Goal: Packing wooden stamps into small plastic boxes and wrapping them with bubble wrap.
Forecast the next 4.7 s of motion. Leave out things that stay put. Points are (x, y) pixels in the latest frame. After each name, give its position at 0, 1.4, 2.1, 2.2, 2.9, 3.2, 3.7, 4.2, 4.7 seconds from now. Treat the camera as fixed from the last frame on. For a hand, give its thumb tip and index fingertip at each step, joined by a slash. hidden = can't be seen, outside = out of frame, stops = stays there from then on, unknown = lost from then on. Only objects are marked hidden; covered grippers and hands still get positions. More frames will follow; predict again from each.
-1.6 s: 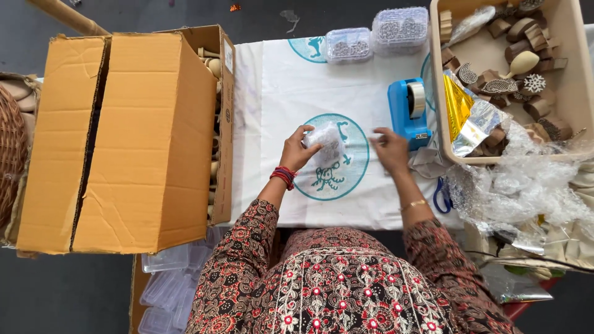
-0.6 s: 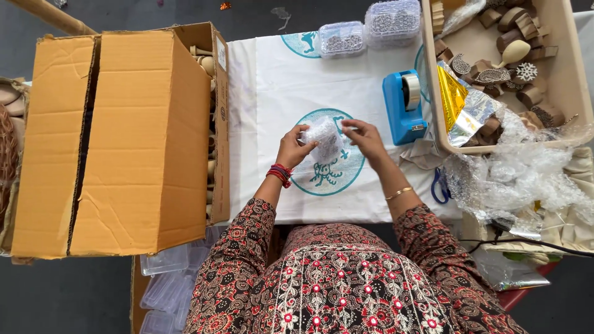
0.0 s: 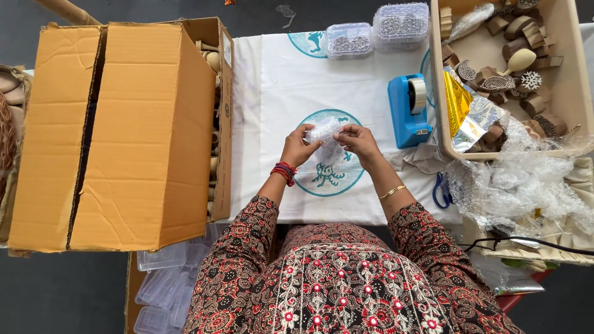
left hand: (322, 143)/(313, 127) (323, 141)/(323, 122) (324, 143)/(331, 128) (326, 144)/(331, 128) (324, 145)/(309, 129) (324, 146)/(312, 132) stops
right hand: (335, 135)/(339, 133) (343, 131)/(342, 126) (341, 131)/(350, 117) (339, 129)/(351, 118) (426, 127)/(430, 123) (422, 123)/(428, 124) (429, 127)/(428, 130) (426, 141)/(431, 143) (335, 147)/(340, 133)

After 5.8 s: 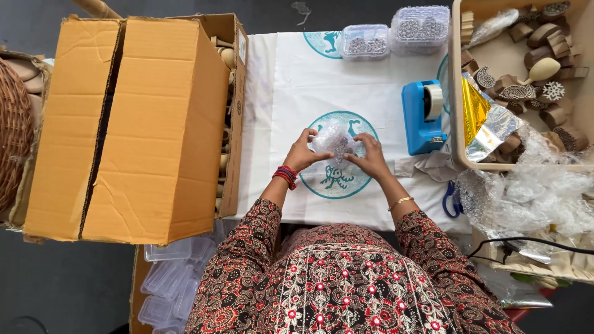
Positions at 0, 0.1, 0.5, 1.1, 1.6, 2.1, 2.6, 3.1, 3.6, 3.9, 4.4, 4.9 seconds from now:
left hand: (331, 154)/(315, 135) (331, 152)/(313, 135) (312, 150)/(311, 142) (331, 152)/(316, 119) (348, 143)/(346, 129) (350, 141)/(345, 129) (347, 139)/(339, 127) (350, 143)/(341, 128) (349, 139)/(339, 125) (345, 135)/(338, 122) (341, 141)/(346, 127) (346, 138)/(342, 129)
right hand: (344, 158)/(354, 138) (341, 159)/(350, 139) (360, 143)/(375, 128) (342, 148)/(342, 132) (351, 146)/(355, 131) (350, 150)/(349, 152) (349, 142)/(363, 145) (437, 132)/(443, 130) (440, 139)/(438, 142) (437, 149)/(440, 149) (354, 143)/(362, 131) (347, 137)/(359, 131)

